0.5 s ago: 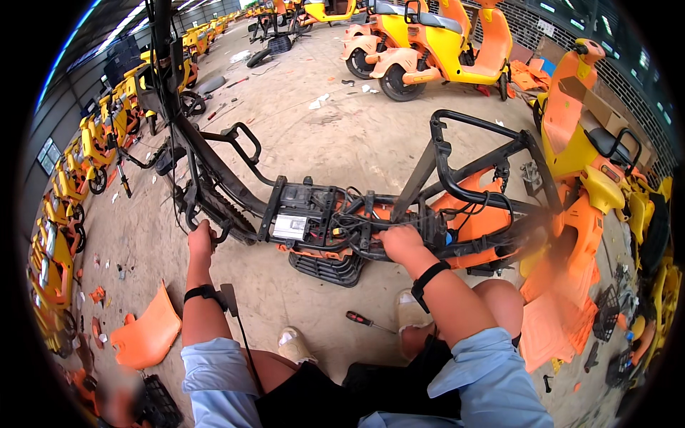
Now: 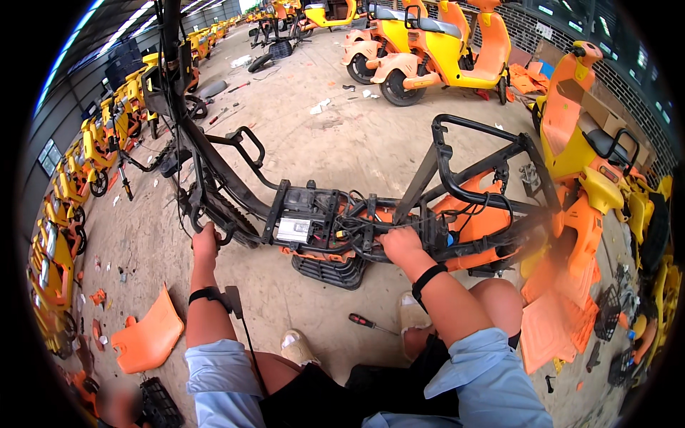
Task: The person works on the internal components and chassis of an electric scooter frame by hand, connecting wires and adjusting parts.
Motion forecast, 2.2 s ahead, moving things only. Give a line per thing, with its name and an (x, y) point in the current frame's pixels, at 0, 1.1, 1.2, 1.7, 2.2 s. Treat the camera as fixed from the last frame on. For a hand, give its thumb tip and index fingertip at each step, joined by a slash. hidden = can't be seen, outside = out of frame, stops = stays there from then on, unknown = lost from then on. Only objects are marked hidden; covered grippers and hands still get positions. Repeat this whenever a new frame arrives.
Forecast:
stripped black scooter frame: (359, 223) (347, 222) (347, 221) (352, 219) (361, 242)
left hand: (211, 223)/(215, 234) (221, 219)/(227, 230) (219, 220)/(226, 231) (213, 224)/(218, 232) (194, 230)/(197, 242)
right hand: (388, 242)/(387, 245) (378, 250)/(396, 238) (377, 251)/(396, 238) (379, 262)/(379, 245) (269, 268)/(270, 266)

